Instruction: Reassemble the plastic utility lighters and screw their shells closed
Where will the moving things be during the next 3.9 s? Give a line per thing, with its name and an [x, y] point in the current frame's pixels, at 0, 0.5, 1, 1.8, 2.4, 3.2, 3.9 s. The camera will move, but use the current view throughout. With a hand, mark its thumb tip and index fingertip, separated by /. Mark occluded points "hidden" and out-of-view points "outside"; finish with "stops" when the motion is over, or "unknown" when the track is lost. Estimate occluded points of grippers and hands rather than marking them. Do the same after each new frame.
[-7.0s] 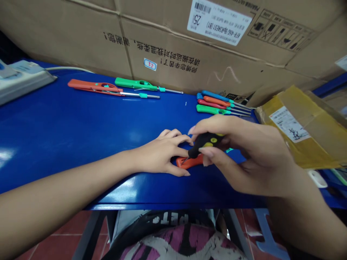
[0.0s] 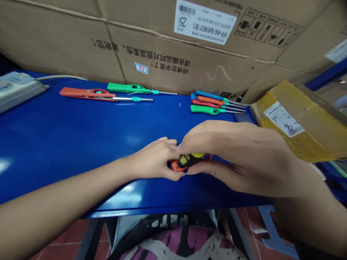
black and yellow screwdriver: [189, 159] [187, 168] [190, 141] [191, 123] stops
orange utility lighter: [194, 160] [177, 167] [196, 159] [188, 147] [188, 138] [191, 143] [188, 142]
left hand: [182, 173]/[174, 170] [183, 173]/[177, 170] [182, 173]/[191, 161] [177, 148]/[181, 145] [182, 144]/[189, 139] [183, 150]/[195, 140] [180, 149]/[190, 140]
right hand: [195, 166]/[177, 156] [201, 166]/[173, 164] unknown

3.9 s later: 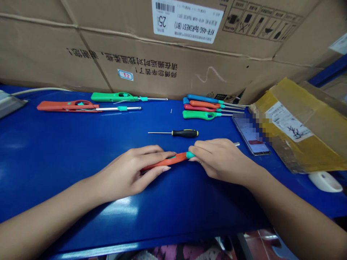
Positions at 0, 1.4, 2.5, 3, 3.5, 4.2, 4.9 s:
orange utility lighter: [176, 158] [220, 114] [212, 120] [211, 119] [216, 108] [219, 122] [219, 122]
orange-red lighter body shell: [68, 106] [68, 106] [77, 117] [110, 146] [152, 183] [180, 175] [181, 172]
orange-red lighter cover shell: hidden hidden hidden hidden hidden [179, 169] [172, 150]
metal nozzle tube with wired igniter: [121, 108] [121, 108] [130, 112] [162, 140] [211, 181] [220, 177] [230, 173]
teal plastic trigger: [81, 104] [81, 104] [87, 115] [120, 143] [162, 178] [194, 167] [192, 166]
left hand: [165, 168]/[178, 156] [214, 114]/[223, 105] [87, 118]/[84, 112] unknown
right hand: [193, 156]/[190, 154] [193, 143]/[183, 131] [220, 124]/[210, 119] [221, 118]/[215, 119] [221, 115]/[218, 115] [204, 176]/[204, 169] [198, 143]/[207, 147]

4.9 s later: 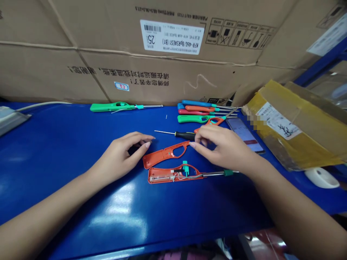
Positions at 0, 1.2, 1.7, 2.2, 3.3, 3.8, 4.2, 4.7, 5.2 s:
orange-red lighter body shell: [175, 175] [168, 177] [170, 177] [172, 183] [174, 186] [174, 186] [172, 186] [165, 181] [166, 181]
metal nozzle tube with wired igniter: [221, 173] hidden [194, 162] [211, 156] [198, 164] [204, 165] [204, 165] [204, 165] [217, 159]
clear lighter fuel tank: [162, 177] [159, 178] [160, 167] [160, 165] [160, 165] [160, 165] [160, 165] [160, 165] [156, 162]
teal plastic trigger: [185, 168] hidden [189, 153] [189, 153] [191, 154] [188, 151] stops
left hand: [152, 147]/[155, 143] [164, 182]/[162, 178] [162, 166]/[160, 164] [163, 184]/[161, 182] [150, 153]/[150, 155] [156, 162]/[152, 159] [161, 197]/[159, 188] [155, 176]/[155, 170] [154, 164]/[155, 161]
right hand: [190, 147]/[199, 149] [179, 174]/[183, 173] [187, 157]/[188, 154] [203, 156]/[203, 158] [193, 157]/[188, 154] [197, 145]/[193, 140] [194, 138]/[190, 133] [192, 148]/[189, 146] [187, 157]/[186, 158]

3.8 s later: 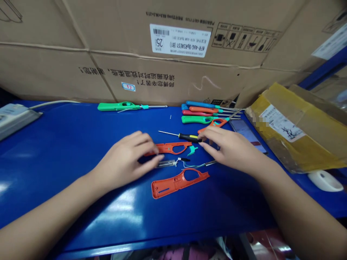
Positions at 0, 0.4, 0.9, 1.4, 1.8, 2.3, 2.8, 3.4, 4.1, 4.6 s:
black and yellow screwdriver: [185, 136] [185, 135] [188, 130] stops
orange-red lighter body shell: [179, 184] [177, 184] [170, 178] stops
metal nozzle tube with wired igniter: [209, 163] [209, 163] [209, 163] [222, 158] [221, 161] [214, 160] [219, 161] [233, 164] [228, 168] [217, 168]
teal plastic trigger: [192, 150] [192, 150] [191, 149] [192, 149] [193, 149] [195, 149] [195, 149] [196, 149] [188, 146] [170, 153]
left hand: [162, 160]/[158, 157] [166, 193]/[165, 185] [161, 174]/[161, 168] [160, 161]/[161, 159] [163, 165]/[167, 163] [171, 171]/[176, 167] [175, 160]/[179, 157] [197, 153]/[198, 152] [191, 144]/[196, 142] [174, 153]/[174, 148]
right hand: [202, 144]/[198, 140] [198, 138]/[194, 133] [197, 147]/[193, 145] [191, 156]/[190, 157] [193, 156]/[191, 155] [201, 147]/[193, 144] [200, 150]/[197, 148] [210, 148]/[208, 146] [204, 152]/[202, 146] [197, 153]/[195, 152]

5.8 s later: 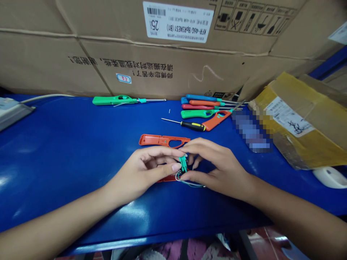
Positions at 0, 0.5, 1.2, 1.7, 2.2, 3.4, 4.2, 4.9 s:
metal nozzle tube with wired igniter: [205, 186] [224, 200] [217, 180] [211, 175] [214, 171] hidden [214, 171] [213, 171]
teal plastic trigger: [183, 163] [184, 159] [196, 145] [195, 167] [194, 155] [182, 164] [178, 170] [173, 171]
left hand: [183, 167]/[184, 157] [184, 169]/[185, 154] [173, 157]/[175, 154] [169, 158]/[172, 155] [174, 164]/[175, 161] [178, 162]/[184, 160] [171, 179]/[182, 170] [163, 187]/[169, 174]
right hand: [181, 180]/[177, 157] [185, 165]/[178, 151] [192, 151]/[190, 140] [187, 174]/[180, 170] [192, 154]/[188, 153] [182, 172]/[176, 162] [179, 175]/[176, 170] [173, 176]/[170, 171]

